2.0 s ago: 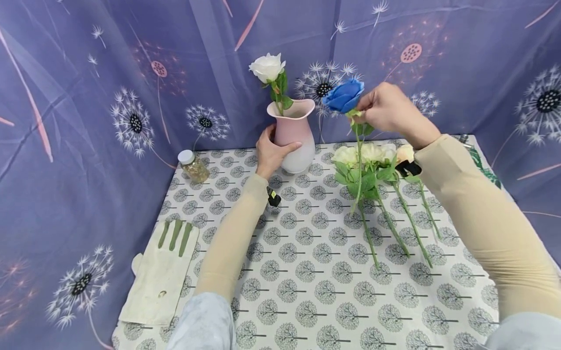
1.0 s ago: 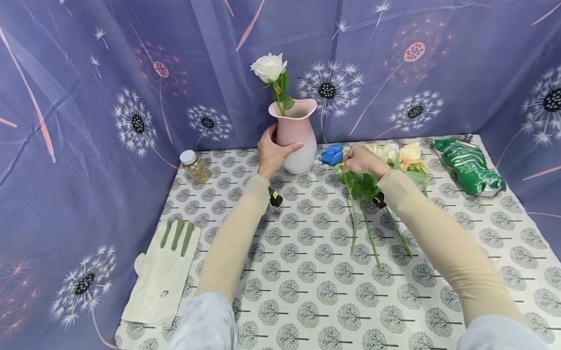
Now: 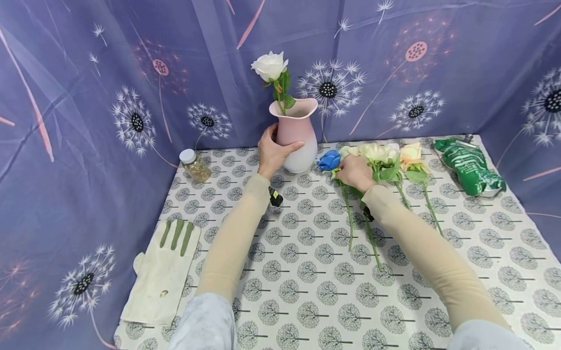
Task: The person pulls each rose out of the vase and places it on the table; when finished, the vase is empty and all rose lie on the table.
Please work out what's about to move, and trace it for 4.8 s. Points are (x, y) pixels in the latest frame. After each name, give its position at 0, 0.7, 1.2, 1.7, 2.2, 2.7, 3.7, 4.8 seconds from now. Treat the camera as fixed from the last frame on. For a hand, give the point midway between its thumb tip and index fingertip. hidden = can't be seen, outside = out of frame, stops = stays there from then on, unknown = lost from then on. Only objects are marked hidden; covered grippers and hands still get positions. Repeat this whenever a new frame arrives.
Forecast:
right hand: (340, 175) (338, 174) (338, 171) (337, 160) (333, 141) (310, 119) (288, 102) (290, 98)

